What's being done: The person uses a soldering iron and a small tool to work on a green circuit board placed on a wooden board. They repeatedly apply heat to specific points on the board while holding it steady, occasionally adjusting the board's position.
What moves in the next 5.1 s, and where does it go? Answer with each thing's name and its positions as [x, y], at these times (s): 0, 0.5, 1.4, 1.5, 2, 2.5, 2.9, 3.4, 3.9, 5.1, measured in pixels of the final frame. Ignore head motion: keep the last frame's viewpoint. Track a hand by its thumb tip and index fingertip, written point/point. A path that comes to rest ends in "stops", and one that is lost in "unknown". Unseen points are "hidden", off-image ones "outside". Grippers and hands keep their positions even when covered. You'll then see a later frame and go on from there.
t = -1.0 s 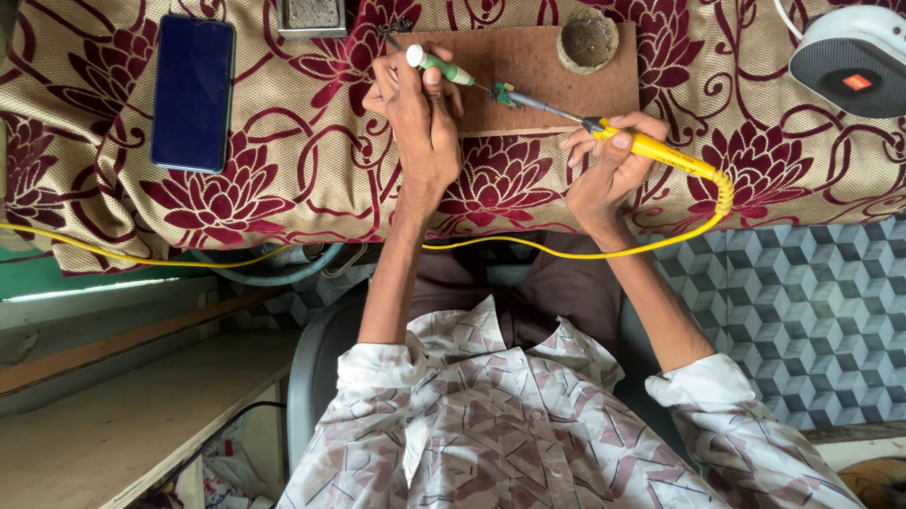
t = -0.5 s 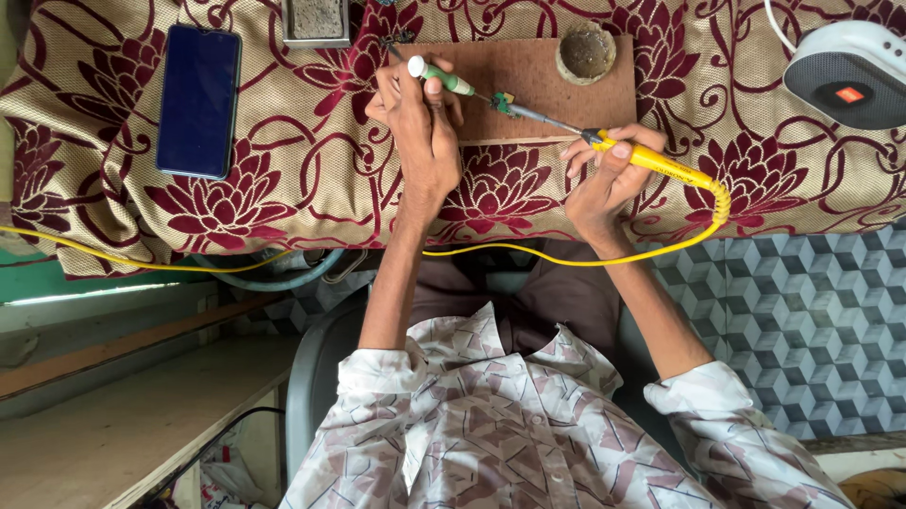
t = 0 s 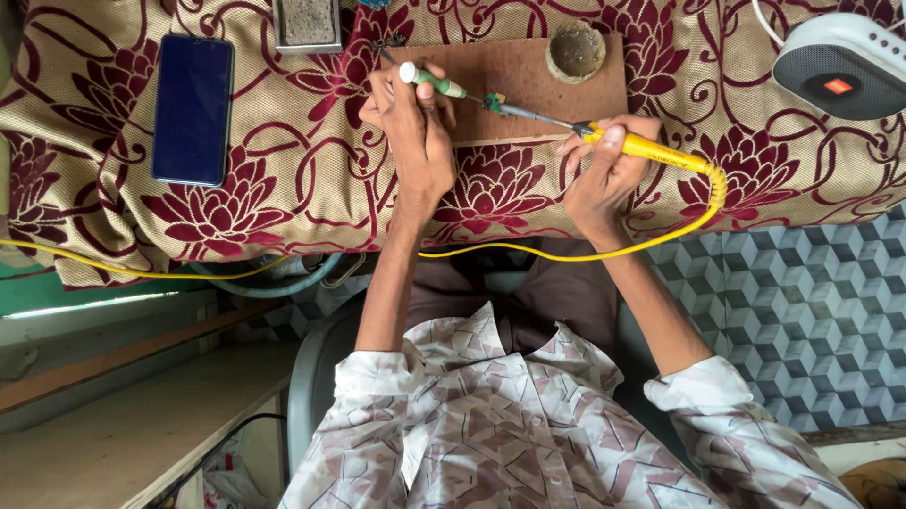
yellow soldering iron: [617, 140] [581, 80] [584, 68] [582, 57] [617, 95] [681, 121] [660, 116] [653, 132] [631, 141] [615, 155]
right hand: [613, 129]/[605, 125] [563, 68]/[568, 91] [550, 52]/[573, 84] [548, 38]/[569, 80] [601, 72]/[600, 88] [679, 121]/[687, 110] [652, 114]/[664, 103] [643, 129]/[659, 113] [630, 137]/[624, 124] [604, 146]/[606, 139]

